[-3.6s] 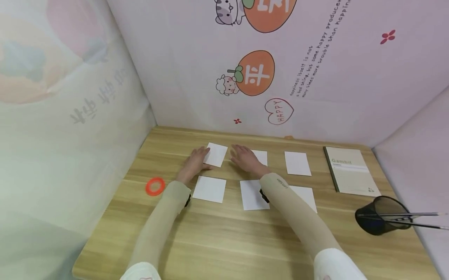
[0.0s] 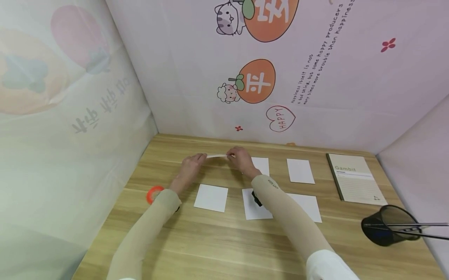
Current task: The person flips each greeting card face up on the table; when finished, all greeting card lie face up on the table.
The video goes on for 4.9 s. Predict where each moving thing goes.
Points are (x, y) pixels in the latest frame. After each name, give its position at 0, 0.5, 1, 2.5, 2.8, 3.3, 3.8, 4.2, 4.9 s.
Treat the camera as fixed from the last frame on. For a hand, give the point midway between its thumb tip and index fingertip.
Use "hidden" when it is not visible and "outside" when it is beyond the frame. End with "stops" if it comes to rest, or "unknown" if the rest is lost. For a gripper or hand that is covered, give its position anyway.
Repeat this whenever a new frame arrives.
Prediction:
right hand: (232, 157) (232, 155) (232, 152) (233, 158) (233, 157) (233, 156) (234, 158) (235, 161) (234, 168)

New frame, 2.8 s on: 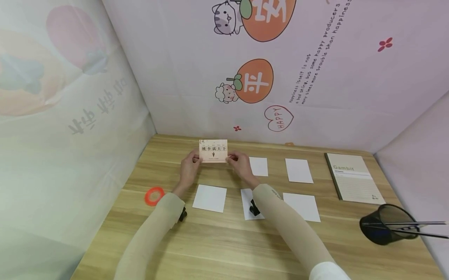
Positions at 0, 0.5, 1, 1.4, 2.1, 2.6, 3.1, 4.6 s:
peach greeting card with white back: (213, 151) (214, 152) (216, 154) (217, 158) (217, 162) stops
left hand: (204, 154) (206, 155) (207, 158) (209, 161) (207, 165) (205, 165) (214, 162) (254, 173)
right hand: (231, 157) (231, 156) (232, 158) (233, 161) (232, 168) (230, 168) (236, 160) (271, 160)

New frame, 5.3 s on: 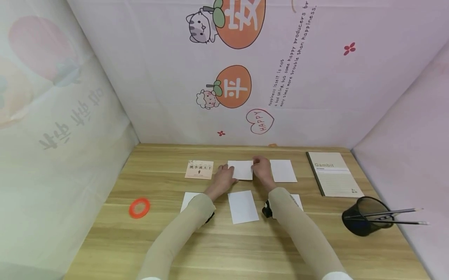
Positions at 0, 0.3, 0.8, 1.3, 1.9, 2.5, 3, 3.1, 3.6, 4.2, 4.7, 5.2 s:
left hand: (240, 176) (239, 175) (237, 176) (236, 173) (232, 163) (233, 161) (228, 156) (227, 156) (234, 166) (234, 167) (235, 172) (235, 173)
right hand: (258, 163) (258, 162) (258, 165) (258, 166) (259, 162) (256, 167) (257, 168) (257, 168) (259, 167) (260, 167) (259, 172) (258, 173)

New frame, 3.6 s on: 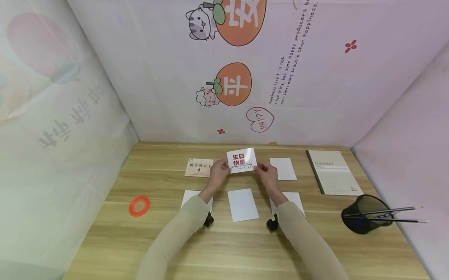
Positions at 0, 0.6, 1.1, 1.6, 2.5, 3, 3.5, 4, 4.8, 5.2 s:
left hand: (234, 164) (234, 165) (235, 171) (234, 171) (246, 165) (270, 170) (284, 174) (283, 176) stops
right hand: (259, 165) (260, 166) (259, 170) (258, 172) (277, 161) (292, 162) (295, 162) (293, 161) (297, 160) (298, 161)

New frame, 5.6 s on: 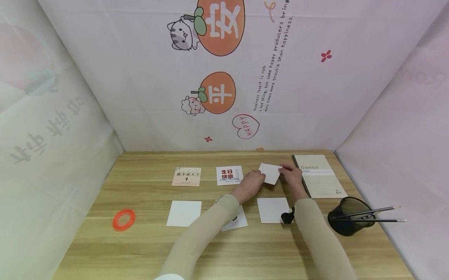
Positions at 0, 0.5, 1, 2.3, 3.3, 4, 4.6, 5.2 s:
dark floral greeting card with white back: (270, 173) (269, 170) (266, 167) (262, 164) (267, 168) (269, 172) stops
left hand: (266, 181) (259, 175) (259, 169) (256, 168) (259, 172) (262, 175) stops

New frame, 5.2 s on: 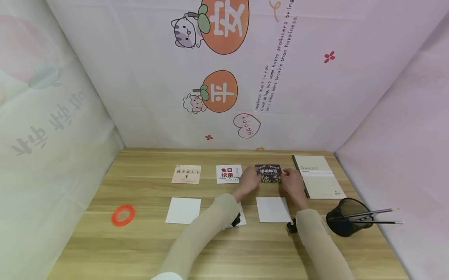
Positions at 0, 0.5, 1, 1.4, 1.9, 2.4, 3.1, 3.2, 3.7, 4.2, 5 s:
greeting card with plain white back: (274, 209) (274, 209) (274, 209) (275, 210) (276, 210) (276, 210) (276, 211) (275, 210) (274, 207) (274, 204) (275, 197)
left hand: (264, 176) (268, 195) (271, 213) (271, 214) (272, 214) (272, 214) (272, 216) (269, 215) (268, 213) (267, 208) (264, 196)
right hand: (289, 172) (286, 181) (285, 191) (285, 194) (284, 198) (284, 200) (285, 200) (286, 201) (293, 206) (288, 206) (291, 198)

